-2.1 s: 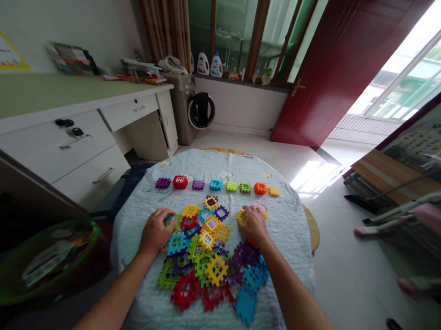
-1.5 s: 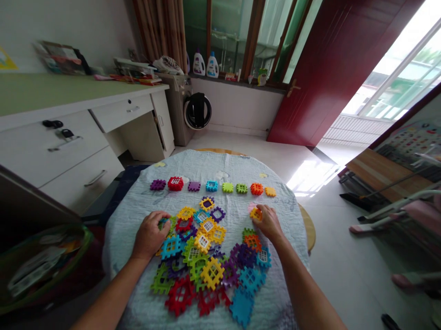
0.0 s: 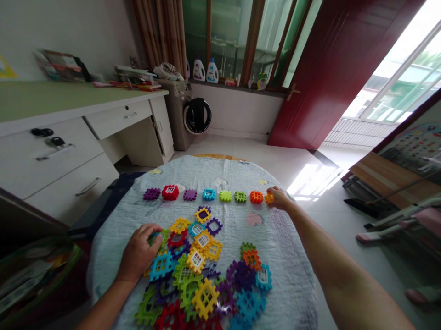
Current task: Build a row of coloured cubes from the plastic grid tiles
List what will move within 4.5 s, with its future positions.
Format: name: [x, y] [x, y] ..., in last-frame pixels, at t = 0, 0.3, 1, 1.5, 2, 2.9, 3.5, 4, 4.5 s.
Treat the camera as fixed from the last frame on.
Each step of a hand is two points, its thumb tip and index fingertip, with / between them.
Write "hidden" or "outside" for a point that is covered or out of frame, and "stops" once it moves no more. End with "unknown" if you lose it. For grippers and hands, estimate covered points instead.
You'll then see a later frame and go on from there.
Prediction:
solid blue tile: outside outside outside outside outside [234, 309] [234, 306] hidden hidden
pile of coloured grid tiles: [198, 276] [198, 276] [198, 276] [198, 276] [198, 275] [198, 274] [201, 270] [202, 256] [202, 250]
left hand: [160, 235]/[161, 232] [159, 235]/[161, 232] [160, 235]/[161, 232] [160, 235]/[161, 232] [160, 235]/[161, 232] [160, 235]/[161, 231] outside/[199, 289] [203, 307]/[208, 266] [196, 285]/[200, 255]
right hand: [271, 205]/[266, 193] [272, 205]/[265, 194] [275, 222]/[273, 211] [246, 300]/[249, 243] [251, 257]/[255, 235] outside/[225, 271] [218, 329]/[224, 272] [216, 299]/[223, 255] [206, 312]/[203, 270]

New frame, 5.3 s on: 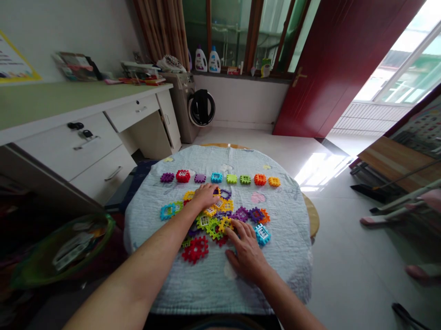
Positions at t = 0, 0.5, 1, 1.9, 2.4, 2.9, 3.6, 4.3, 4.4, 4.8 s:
solid blue tile: hidden hidden [251, 243] [254, 237] [253, 235] [253, 237] [250, 228] [230, 208] [226, 195] [215, 174]
left hand: [218, 197]/[218, 189] [221, 206]/[226, 199] [197, 224]/[198, 217] [179, 216]/[176, 210] [178, 217]/[176, 212] [178, 217]/[176, 212] [177, 216]/[174, 210] [182, 216]/[175, 206] stops
right hand: [231, 252]/[224, 231] [235, 239]/[228, 225] [273, 226]/[270, 223] [265, 231]/[262, 228] [254, 238]/[254, 225] [248, 241]/[255, 230] [246, 234]/[248, 221] [230, 214]/[228, 201] [225, 202]/[225, 189] [214, 180]/[217, 172]

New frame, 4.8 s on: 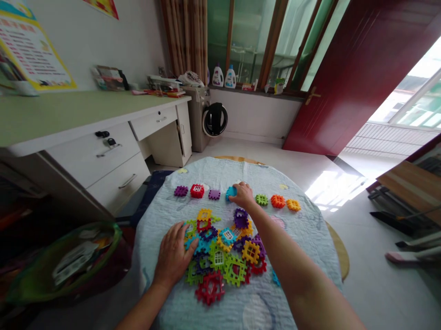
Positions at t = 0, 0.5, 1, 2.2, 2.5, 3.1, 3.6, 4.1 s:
blue window tile: hidden hidden [297, 282] hidden hidden [278, 271] [278, 277] [303, 274]
blue frame tile: [276, 278] [276, 278] [276, 278] [285, 279] [283, 275] [280, 277] [280, 283] [307, 280]
right hand: [230, 198]/[232, 189] [229, 199]/[231, 189] [266, 221]/[266, 212] [282, 286]/[277, 272] [283, 271]/[274, 266] [273, 280]/[276, 266] [275, 281]/[276, 263] [300, 279]/[300, 262]

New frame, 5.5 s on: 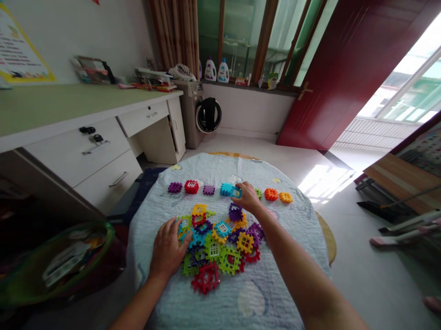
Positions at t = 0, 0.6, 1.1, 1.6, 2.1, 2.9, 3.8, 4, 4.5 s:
blue window tile: [236, 192] [226, 186] stops
blue frame tile: [236, 194] [226, 188] [225, 188] hidden hidden hidden hidden hidden hidden
blue frame tile: hidden hidden hidden hidden [177, 228] [171, 233] [160, 236] stops
green window tile: [213, 247] [213, 247] [213, 247] [213, 247] [213, 247] [213, 247] [213, 247] [217, 246] [197, 233]
left hand: [190, 233]/[183, 221] [189, 233]/[183, 221] [190, 233]/[183, 221] [184, 231]/[182, 220] [178, 233]/[177, 219] [171, 233]/[171, 222] [212, 263]/[217, 238] [212, 254]/[221, 239] [199, 232]/[197, 226]
right hand: [233, 199]/[235, 188] [225, 192]/[226, 183] [226, 194]/[225, 182] [242, 210]/[243, 197] [264, 239]/[267, 230] [267, 240]/[270, 227] stops

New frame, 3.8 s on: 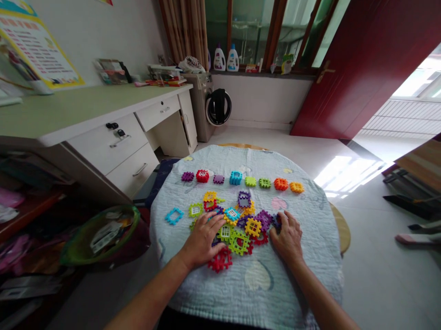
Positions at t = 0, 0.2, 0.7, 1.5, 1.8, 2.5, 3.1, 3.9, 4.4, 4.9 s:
blue frame tile: [174, 216] [174, 216] [174, 216] [174, 216] [174, 216] [174, 216] [174, 216] [174, 216] [188, 210] [192, 207]
green window tile: [225, 232] [226, 229] [207, 217] [205, 214] [205, 214] [205, 214] [206, 214] [231, 226] [226, 228] [248, 206]
left hand: [221, 243]/[226, 222] [221, 235]/[229, 222] [209, 215]/[207, 210] [188, 210]/[196, 201] [186, 214]/[194, 205] [198, 212]/[204, 198] [206, 223]/[214, 209] [216, 221]/[215, 201] [192, 209]/[190, 201] [194, 201]/[194, 198]
right hand: [274, 227]/[278, 214] [275, 227]/[278, 214] [275, 228]/[277, 214] [275, 227]/[277, 214] [275, 227]/[277, 214] [275, 227]/[277, 214] [275, 227]/[277, 214] [257, 229]/[256, 216] [230, 236]/[229, 223] [247, 212]/[247, 200]

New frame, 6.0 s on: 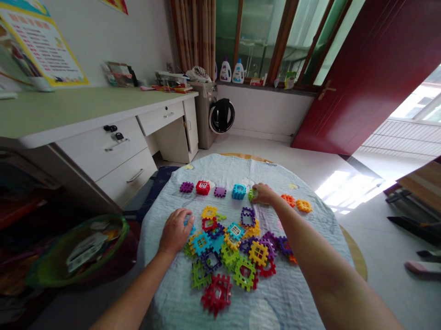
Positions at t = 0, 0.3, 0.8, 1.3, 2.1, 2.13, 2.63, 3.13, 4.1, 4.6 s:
purple grid tile: [248, 216] [248, 216] [248, 216] [248, 216] [248, 216] [248, 216] [248, 216] [252, 226] [263, 221] [268, 219]
right hand: [254, 202]/[252, 190] [254, 202]/[252, 189] [291, 224]/[292, 217] [290, 240]/[289, 236] [290, 239]/[289, 235] [291, 239]/[289, 235] [274, 233]/[272, 226] [254, 233]/[247, 229] unknown

